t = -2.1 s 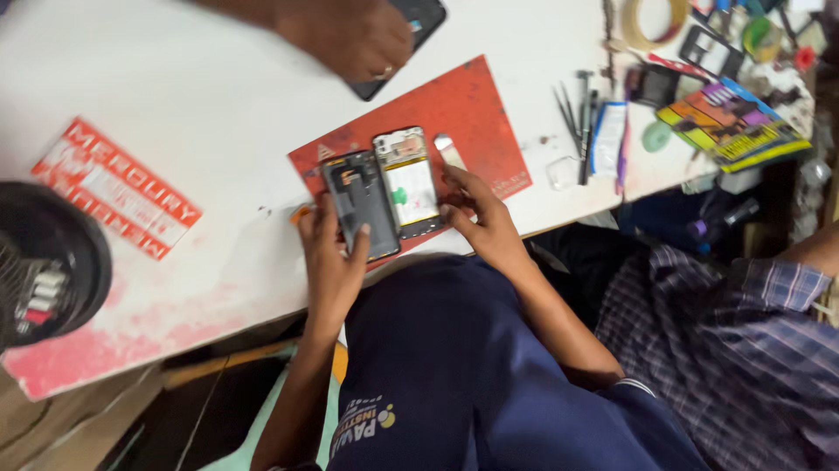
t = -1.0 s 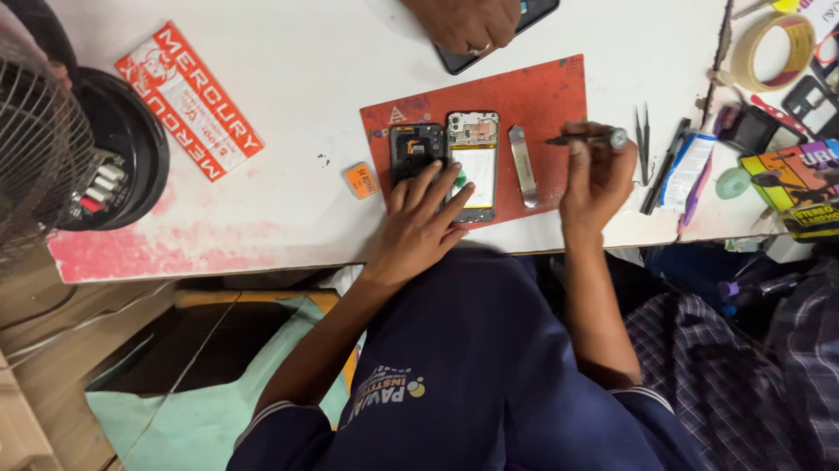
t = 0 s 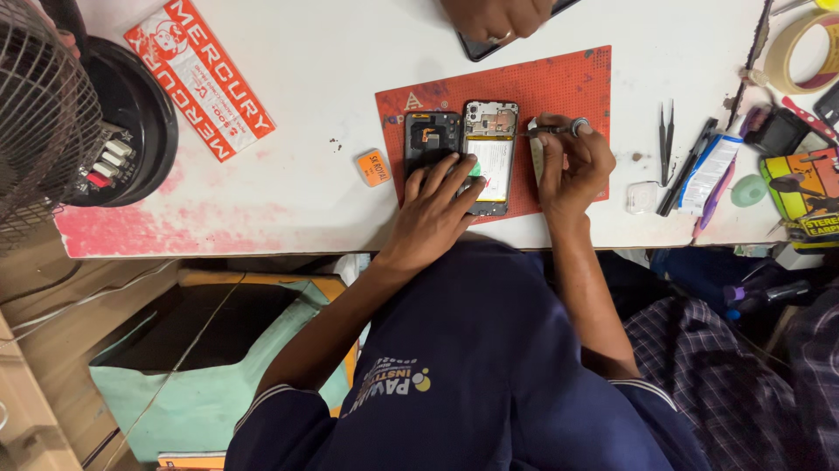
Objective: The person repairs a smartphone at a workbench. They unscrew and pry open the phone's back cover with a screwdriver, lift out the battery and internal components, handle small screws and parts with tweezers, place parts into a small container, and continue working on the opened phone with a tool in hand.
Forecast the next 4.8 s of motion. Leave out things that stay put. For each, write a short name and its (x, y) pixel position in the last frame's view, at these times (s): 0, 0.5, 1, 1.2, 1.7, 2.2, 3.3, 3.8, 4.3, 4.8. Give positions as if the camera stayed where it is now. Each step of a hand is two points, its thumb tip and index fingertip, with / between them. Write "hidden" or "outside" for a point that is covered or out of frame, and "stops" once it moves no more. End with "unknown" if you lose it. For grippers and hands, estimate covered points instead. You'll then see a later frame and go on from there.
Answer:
black precision screwdriver with silver cap: (556, 128) (527, 134) (532, 132) (533, 134) (538, 133) (573, 139) (522, 128) (512, 132) stops
left hand: (472, 220)/(480, 183) (488, 152)/(493, 131) (470, 142)/(483, 125) (485, 147)/(491, 132) (510, 135)/(510, 127) (508, 132)/(508, 131) (435, 173)/(426, 176) (439, 168)/(428, 174) (438, 168)/(429, 166) (478, 142)/(475, 133)
right hand: (547, 134)/(579, 126) (521, 151)/(551, 141) (541, 135)/(552, 127) (544, 132)/(558, 123) (541, 139)/(556, 125) (583, 138)/(607, 133) (531, 132)/(557, 126) (499, 148)/(534, 136) (523, 134)/(532, 127) (521, 128)/(529, 121)

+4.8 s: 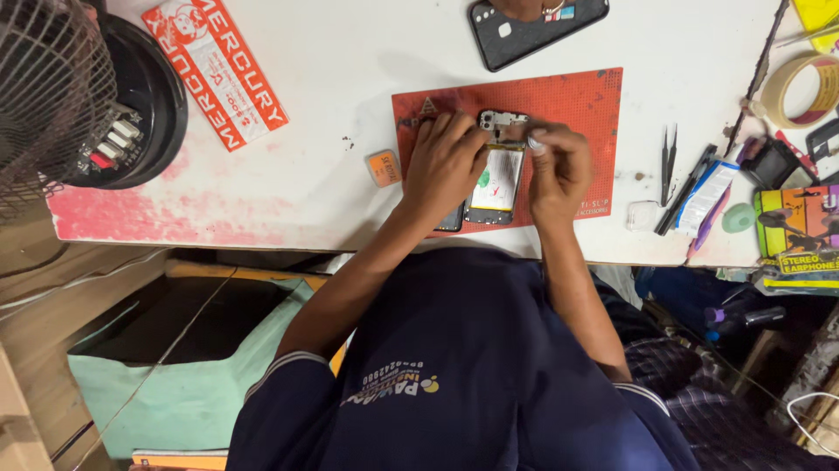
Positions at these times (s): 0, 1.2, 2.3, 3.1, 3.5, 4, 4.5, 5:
black precision screwdriver with silver cap: (523, 144) (570, 117) (537, 107) (518, 103) (515, 113) (520, 110) (525, 106) (533, 106)
left hand: (485, 152)/(483, 142) (495, 136)/(495, 138) (443, 187)/(441, 179) (446, 178)/(443, 176) (463, 151)/(461, 141) (497, 120)/(493, 113) stops
right hand: (530, 141)/(539, 134) (586, 113)/(606, 105) (552, 105)/(576, 102) (521, 113)/(541, 102) (518, 105)/(534, 98) (525, 105)/(540, 95) (529, 107)/(549, 99) (541, 109)/(567, 100)

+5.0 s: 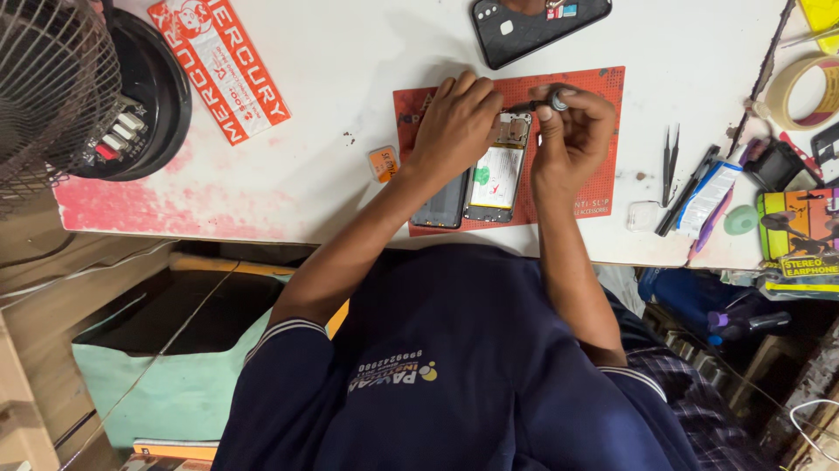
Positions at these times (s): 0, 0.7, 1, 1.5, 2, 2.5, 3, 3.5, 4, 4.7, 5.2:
black precision screwdriver with silver cap: (534, 105) (542, 106) (536, 109) (537, 104) (536, 114) (542, 113) (553, 121) (571, 117) (528, 109) (523, 114) (511, 119)
left hand: (496, 115)/(493, 110) (444, 183)/(438, 184) (452, 162)/(445, 162) (485, 133)/(479, 125) (517, 122)/(515, 104) (512, 124)/(513, 104) (513, 127)/(502, 122) (437, 183)/(434, 175) (429, 174)/(426, 168) (427, 171)/(425, 166) (425, 167)/(422, 164)
right hand: (541, 108)/(567, 99) (537, 121)/(561, 109) (544, 117)/(558, 104) (531, 132)/(559, 104) (544, 113)/(567, 104) (548, 110)/(579, 103) (568, 120)/(599, 115) (587, 115)/(616, 111) (538, 110)/(564, 101) (535, 113)/(563, 105) (491, 133)/(525, 119)

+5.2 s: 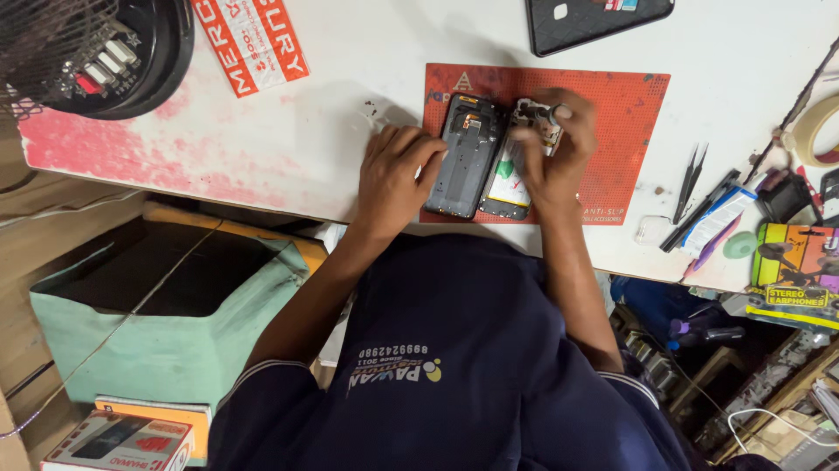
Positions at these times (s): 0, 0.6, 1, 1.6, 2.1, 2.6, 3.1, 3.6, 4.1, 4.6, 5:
black precision screwdriver with silver cap: (543, 115) (552, 109) (540, 111) (565, 115) (578, 127) (553, 129) (551, 131) (552, 132) (543, 142) (545, 126) (546, 134)
left hand: (442, 152)/(440, 148) (489, 136)/(493, 115) (508, 124)/(511, 106) (517, 111)/(513, 111) (519, 100)/(517, 94) (523, 102)/(520, 100) (521, 100)/(525, 90) (449, 177)/(442, 173) (465, 171)/(452, 165) (464, 165)/(456, 161) (490, 439)/(536, 434)
right hand: (517, 126)/(560, 118) (534, 126)/(579, 109) (526, 133)/(561, 113) (576, 118)/(603, 114) (596, 127)/(622, 125) (565, 132)/(590, 129) (564, 133)/(587, 131) (561, 135)/(582, 133) (535, 138)/(575, 143) (532, 151)/(570, 128) (558, 140)/(574, 132)

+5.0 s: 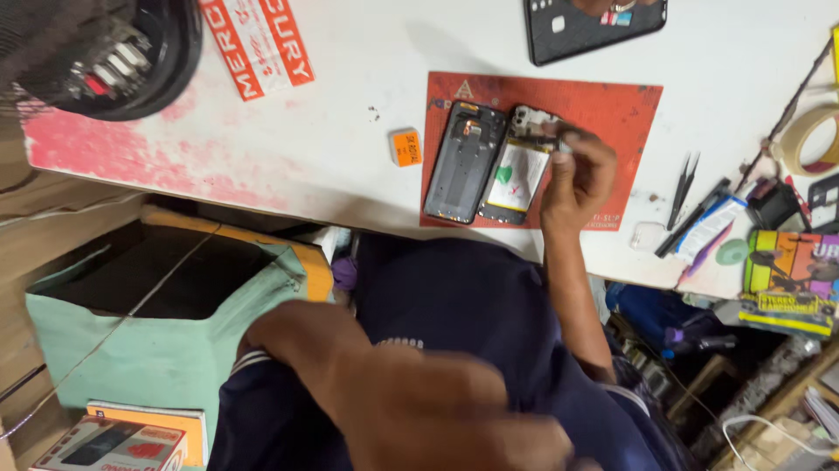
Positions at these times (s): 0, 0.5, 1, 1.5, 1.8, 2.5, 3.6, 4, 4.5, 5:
black precision screwdriver with silver cap: (544, 141) (532, 140) (535, 134) (537, 129) (536, 125) (544, 125) (549, 106) (543, 108) (516, 123) (522, 121)
folded orange banknote: hidden hidden outside (397, 39) (407, 147) (404, 244) (424, 273) hidden hidden hidden
wooden workbench drawer: hidden hidden hidden hidden hidden (412, 235) (416, 233) (418, 243) (372, 231) hidden
left hand: (492, 437)/(539, 431) (467, 336)/(476, 303) (338, 25)/(355, 12) (395, 54)/(395, 39) (398, 167)/(392, 157) (397, 249)/(394, 234) (422, 277)/(421, 267) (406, 247)/(398, 249) (489, 142)/(482, 122) (472, 146)/(467, 145)
right hand: (555, 146)/(571, 140) (540, 150)/(553, 143) (541, 137)/(560, 127) (544, 131)/(562, 119) (542, 132)/(561, 119) (555, 126)/(578, 117) (567, 107)/(588, 93) (557, 108)/(580, 94) (535, 123)/(553, 109) (529, 124)/(549, 111)

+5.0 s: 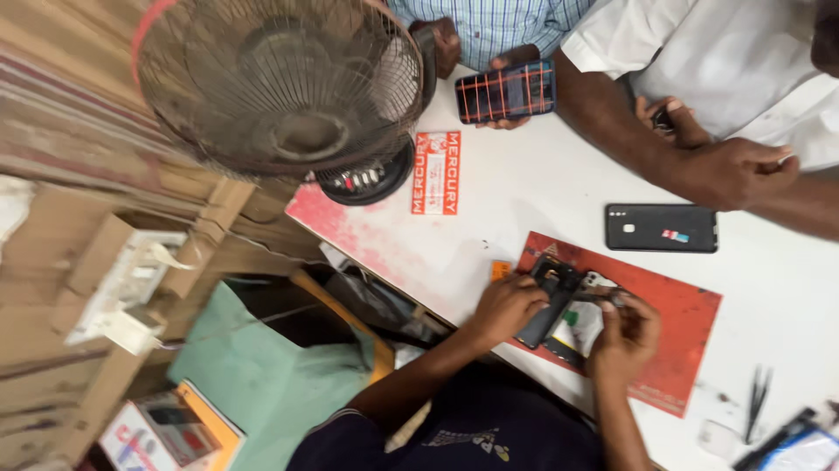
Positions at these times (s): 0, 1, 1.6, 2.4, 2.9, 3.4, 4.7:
black precision screwdriver with silver cap: (594, 297) (657, 347) (625, 299) (611, 292) (603, 288) (601, 289) (643, 326)
left hand: (546, 304)/(542, 301) (569, 296)/(575, 279) (571, 297)/(580, 277) (576, 300)/(583, 279) (579, 292)/(577, 285) (580, 288)/(581, 280) (575, 286)/(578, 277)
right hand: (600, 302)/(619, 296) (675, 357)/(704, 370) (637, 308)/(661, 310) (621, 300)/(640, 300) (608, 295)/(623, 291) (600, 293)/(617, 291) (651, 329)/(676, 332)

